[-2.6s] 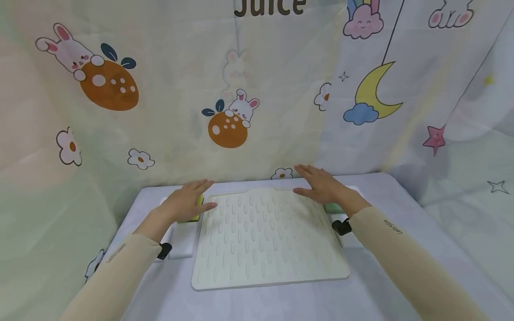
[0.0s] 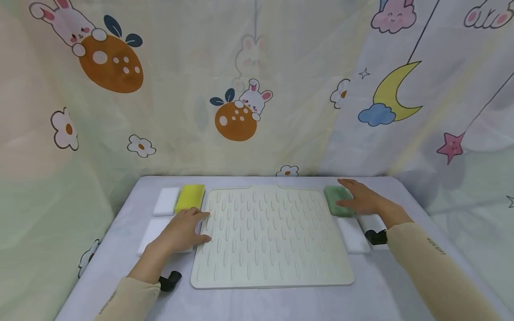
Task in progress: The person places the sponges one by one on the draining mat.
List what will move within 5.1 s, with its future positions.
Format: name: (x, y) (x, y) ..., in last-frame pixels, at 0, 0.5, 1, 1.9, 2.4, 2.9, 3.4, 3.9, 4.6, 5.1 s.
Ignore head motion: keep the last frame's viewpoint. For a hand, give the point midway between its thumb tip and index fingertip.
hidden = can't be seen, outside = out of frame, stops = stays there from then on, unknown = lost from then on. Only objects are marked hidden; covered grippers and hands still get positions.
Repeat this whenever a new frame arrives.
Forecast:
green sponge: (339, 201) (339, 201) (338, 199) (337, 199) (337, 199) (332, 197) (325, 200) (318, 201) (312, 202) (311, 202)
right hand: (339, 192) (339, 199) (334, 200) (331, 200) (332, 199) (328, 196) (320, 199) (314, 201) (307, 202) (306, 203)

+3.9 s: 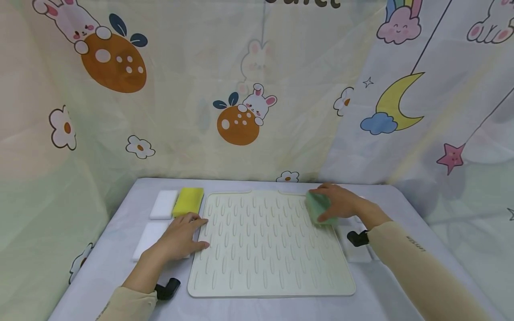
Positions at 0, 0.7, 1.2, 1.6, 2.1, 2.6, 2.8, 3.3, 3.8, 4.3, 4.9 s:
right hand: (315, 207) (308, 208) (307, 209) (306, 209) (305, 208) (305, 208) (306, 208) (308, 208) (318, 208) (326, 213) (338, 221)

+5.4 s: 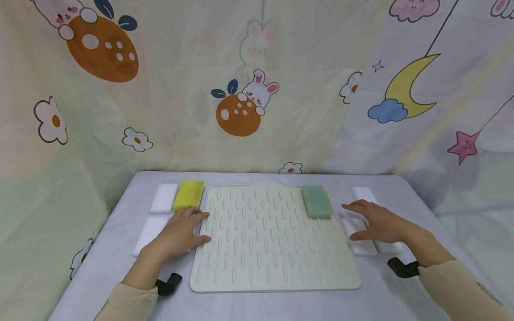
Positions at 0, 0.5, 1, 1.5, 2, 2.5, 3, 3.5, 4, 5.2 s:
white sponge: (360, 236) (360, 236) (360, 236) (356, 235) (356, 236) (355, 234) (351, 230) (345, 233) (338, 235) (328, 237)
right hand: (348, 224) (351, 233) (350, 238) (348, 239) (348, 239) (348, 235) (344, 232) (337, 234) (330, 235) (320, 237)

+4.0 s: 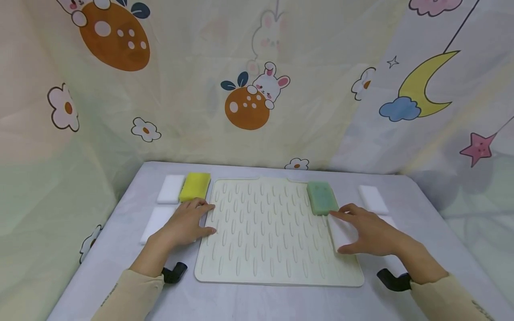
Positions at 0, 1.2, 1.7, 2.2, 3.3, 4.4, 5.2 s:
white sponge: (345, 234) (335, 234) stops
right hand: (336, 233) (325, 235) (324, 235) (323, 235) (341, 227) (378, 230) (383, 236)

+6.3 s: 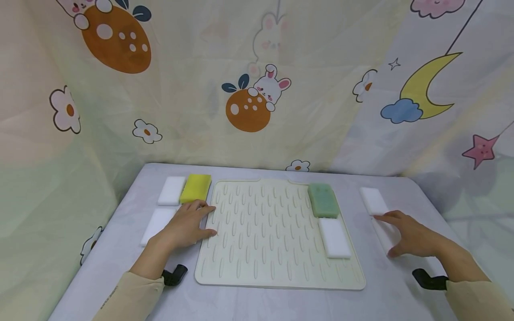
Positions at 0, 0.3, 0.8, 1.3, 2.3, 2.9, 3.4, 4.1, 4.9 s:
white sponge: (390, 236) (389, 236) (387, 234) (384, 232) (374, 227) (366, 222) (359, 217) (345, 207) (331, 201)
right hand: (384, 238) (385, 238) (383, 236) (380, 235) (366, 229) (359, 224) (352, 218) (338, 208) (324, 202)

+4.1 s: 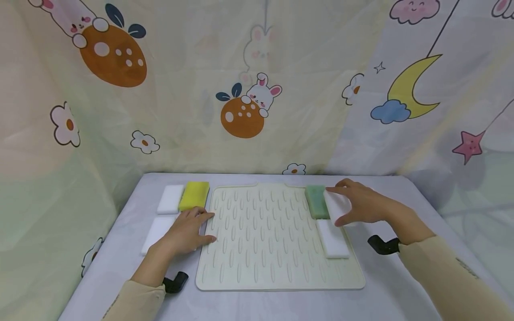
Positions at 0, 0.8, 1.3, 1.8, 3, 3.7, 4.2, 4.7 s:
white sponge: (339, 207) (325, 202) (318, 200) (310, 199) (298, 200) (296, 202) stops
right hand: (333, 208) (319, 202) (311, 200) (304, 198) (293, 198) (288, 201) stops

